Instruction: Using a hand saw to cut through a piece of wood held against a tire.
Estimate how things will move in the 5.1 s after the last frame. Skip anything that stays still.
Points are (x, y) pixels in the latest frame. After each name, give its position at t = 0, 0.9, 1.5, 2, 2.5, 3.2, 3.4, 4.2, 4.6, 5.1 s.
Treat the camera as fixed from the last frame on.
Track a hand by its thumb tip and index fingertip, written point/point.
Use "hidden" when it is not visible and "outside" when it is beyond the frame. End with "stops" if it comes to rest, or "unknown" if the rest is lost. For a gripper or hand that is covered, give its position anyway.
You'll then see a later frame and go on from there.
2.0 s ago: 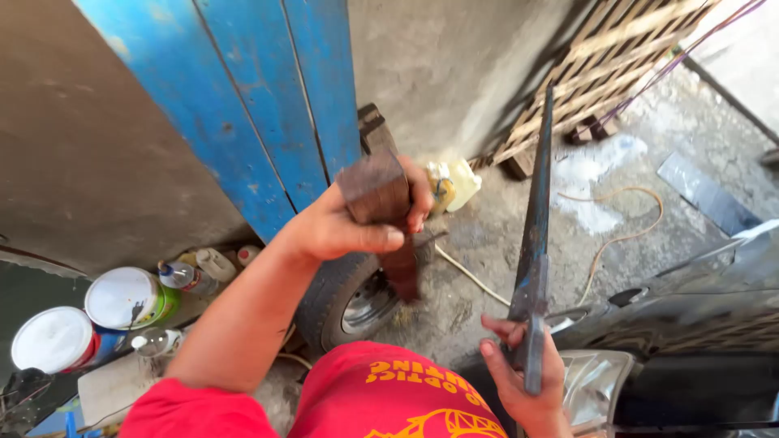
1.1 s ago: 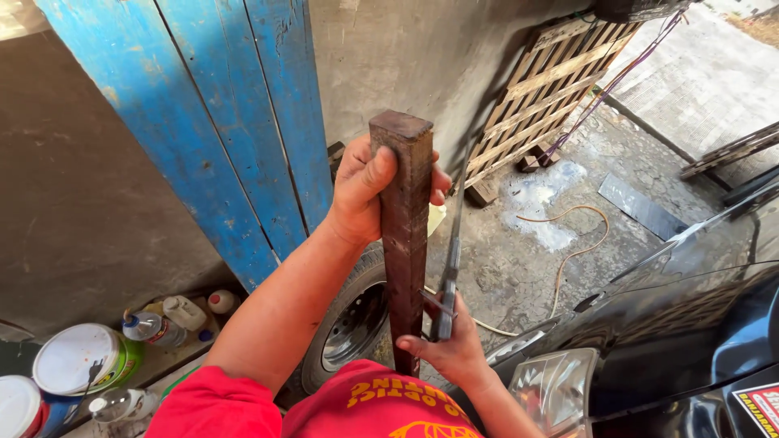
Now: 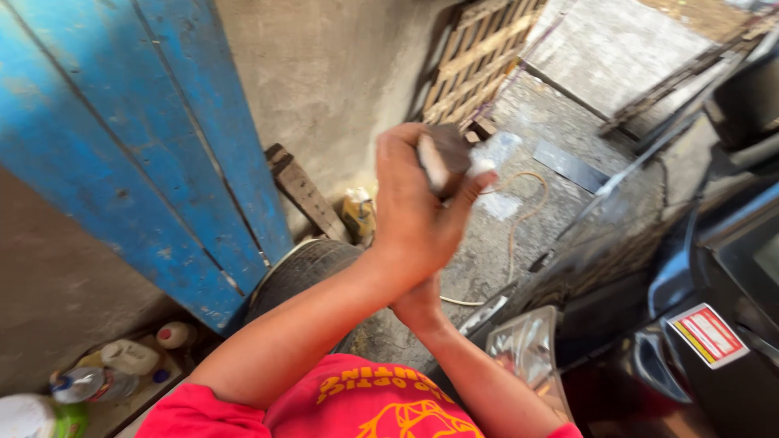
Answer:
long dark wooden beam: (441, 164) (500, 201) (478, 200) (435, 265) (429, 282) (343, 328) (336, 343) (321, 366) (327, 295) (237, 391)
hand saw with gray handle: (408, 204) (394, 179) (385, 176) (389, 204) (446, 288) (494, 225) (483, 252) (465, 262) (435, 261) (414, 290)
left hand: (487, 173)/(429, 131) (548, 201)/(523, 174) (519, 199)/(485, 178) (526, 226)/(499, 194) (511, 248)/(508, 221) (429, 289)/(421, 268) (426, 303)/(417, 282) (408, 320)/(400, 303) (353, 310)/(348, 293) (323, 288)/(309, 281)
right hand: (377, 271)/(393, 241) (412, 282)/(405, 278) (409, 289)/(408, 268) (401, 309)/(402, 295) (416, 304)/(422, 279) (446, 292)/(470, 273) (446, 303)/(465, 287) (474, 298)/(471, 302) (502, 352)/(493, 343) (490, 380)/(491, 381)

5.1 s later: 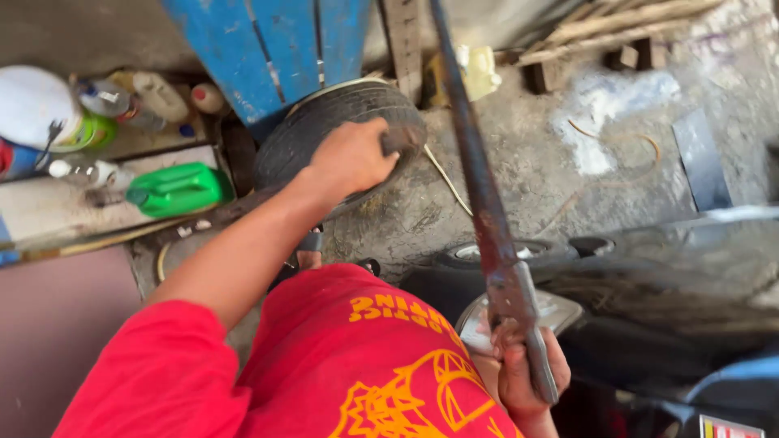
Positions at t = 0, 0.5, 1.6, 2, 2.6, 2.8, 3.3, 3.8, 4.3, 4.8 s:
long dark wooden beam: (262, 201) (287, 257) (300, 230) (317, 173) (315, 155) (314, 165) (295, 157) stops
hand saw with gray handle: (489, 219) (474, 225) (494, 254) (516, 295) (485, 302) (484, 282) (477, 250) (466, 222) (470, 217) (465, 203)
left hand: (395, 157)/(383, 140) (391, 230)/(392, 222) (414, 223)/(416, 221) (429, 203)/(434, 201) (427, 175)/(431, 175) (426, 175)/(432, 169) (415, 182)/(421, 164) (418, 196)/(418, 162) (409, 189)/(414, 167) (407, 187)/(413, 167)
right hand: (512, 348)/(509, 347) (531, 341)/(520, 350) (529, 358)/(519, 364) (537, 395)/(521, 402) (501, 395)/(484, 403) (498, 374)/(487, 369) (482, 339)/(475, 345) (468, 286)/(466, 296) (474, 281)/(473, 289) (466, 262)/(471, 277)

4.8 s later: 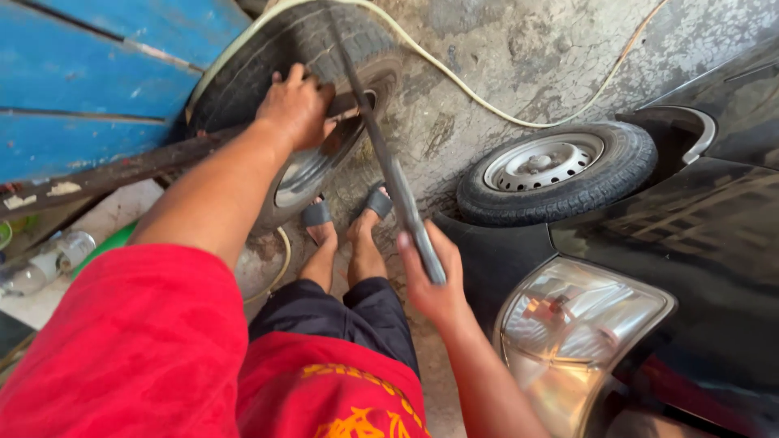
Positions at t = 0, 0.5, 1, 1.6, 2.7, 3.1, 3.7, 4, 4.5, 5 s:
long dark wooden beam: (164, 161) (161, 160) (151, 169) (165, 148) (174, 157) (168, 149) (162, 143) (169, 146) stops
hand saw with gray handle: (382, 152) (381, 164) (376, 129) (380, 124) (382, 132) (369, 73) (369, 105) (369, 104) (367, 75) (365, 70)
left hand: (330, 130)/(329, 96) (329, 130)/(329, 95) (325, 124)/(315, 80) (352, 117)/(329, 56) (333, 118)/(326, 66) stops
right hand: (402, 238)/(413, 255) (404, 263)/(406, 265) (401, 230)/(402, 234) (393, 215)/(401, 227) (402, 222)/(411, 233) (392, 161)/(393, 169) (394, 208)/(399, 208) (389, 197)/(393, 194) (389, 169)/(393, 174) (389, 159)/(392, 167)

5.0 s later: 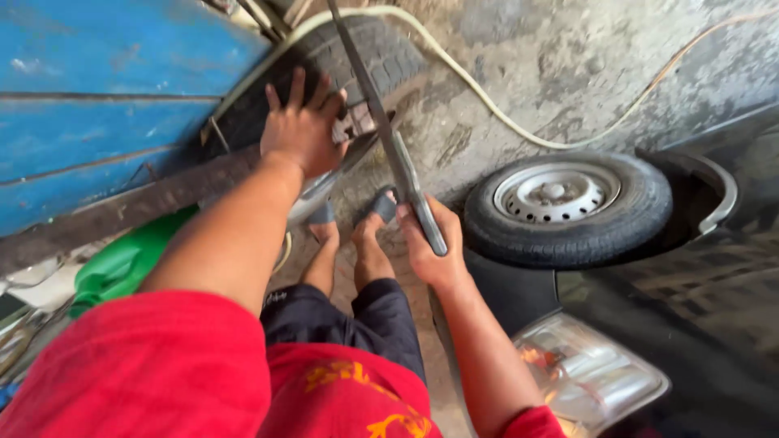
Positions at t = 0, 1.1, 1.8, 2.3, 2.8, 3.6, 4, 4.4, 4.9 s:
long dark wooden beam: (177, 192) (265, 187) (265, 187) (265, 187) (265, 187) (173, 186) (168, 190) (174, 195) (188, 197)
hand saw with gray handle: (380, 119) (404, 203) (418, 224) (411, 226) (430, 188) (392, 142) (408, 197) (427, 226) (388, 141)
left hand: (344, 157)/(342, 103) outside outside outside unknown
right hand: (401, 211)/(403, 218) (434, 306)/(439, 315) (439, 320)/(446, 314) (436, 319)/(449, 322) (451, 297)/(453, 298) (411, 243)/(414, 248) (436, 302)/(438, 305) (451, 337)/(448, 335) (410, 234)/(414, 242)

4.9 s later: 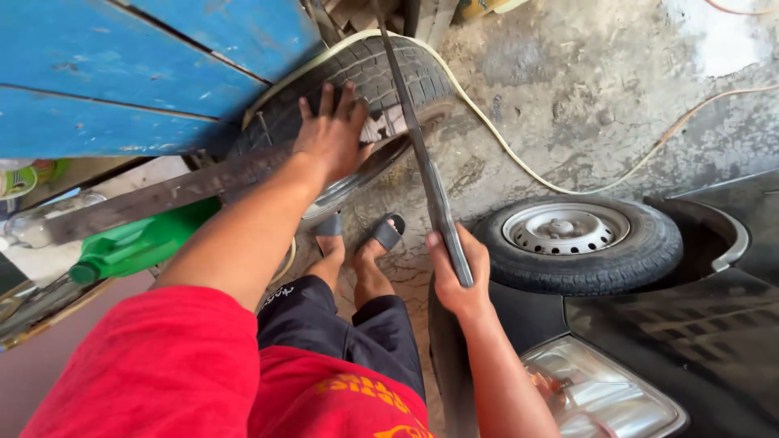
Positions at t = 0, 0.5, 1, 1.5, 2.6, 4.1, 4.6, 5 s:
long dark wooden beam: (219, 180) (207, 180) (218, 171) (210, 164) (214, 162) (202, 162) (355, 111) (209, 157)
hand saw with gray handle: (419, 146) (426, 160) (429, 159) (423, 152) (452, 232) (425, 256) (423, 217) (418, 180)
left hand: (368, 147)/(359, 98) (379, 149)/(379, 92) (383, 153)/(372, 101) (376, 156)/(368, 110) (376, 152)/(367, 106) (360, 153)/(360, 93) (375, 137)/(347, 77) (373, 147)/(359, 92)
right hand: (430, 236)/(433, 245) (429, 240)/(432, 249) (441, 246)/(444, 257) (434, 247)/(436, 255) (466, 339)/(462, 338) (431, 357)/(438, 370) (434, 332)/(440, 343) (430, 279)/(434, 285)

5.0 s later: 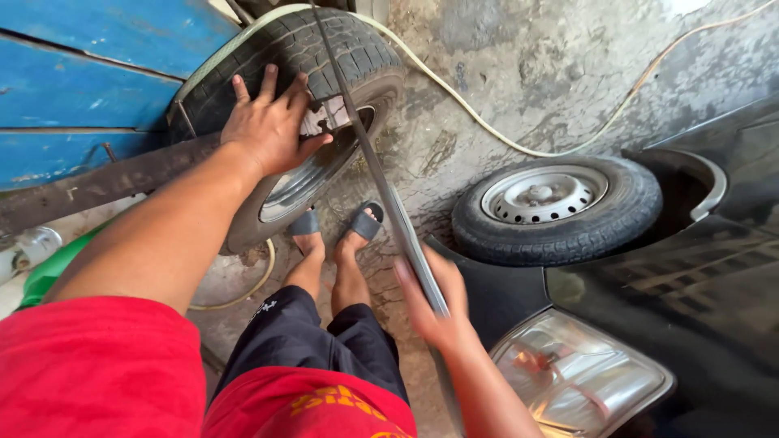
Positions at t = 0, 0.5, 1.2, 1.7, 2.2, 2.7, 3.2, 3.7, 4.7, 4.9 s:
hand saw with gray handle: (377, 170) (370, 135) (372, 171) (368, 171) (373, 229) (377, 225) (380, 211) (373, 190) (351, 112) (375, 184)
left hand: (332, 138)/(309, 80) (333, 138)/(305, 80) (334, 139)/(315, 94) (334, 136)/(308, 81) (321, 130)/(292, 76) (321, 127)/(295, 76) (304, 127)/(295, 77) (303, 126)/(300, 79) stops
right hand: (401, 273)/(407, 279) (399, 253)/(406, 263) (393, 285)/(390, 291) (386, 278)/(388, 280) (396, 329)/(397, 330) (398, 326)/(396, 303) (400, 311)/(397, 298) (396, 300)/(394, 290) (373, 222)/(379, 227) (397, 287)/(398, 280)

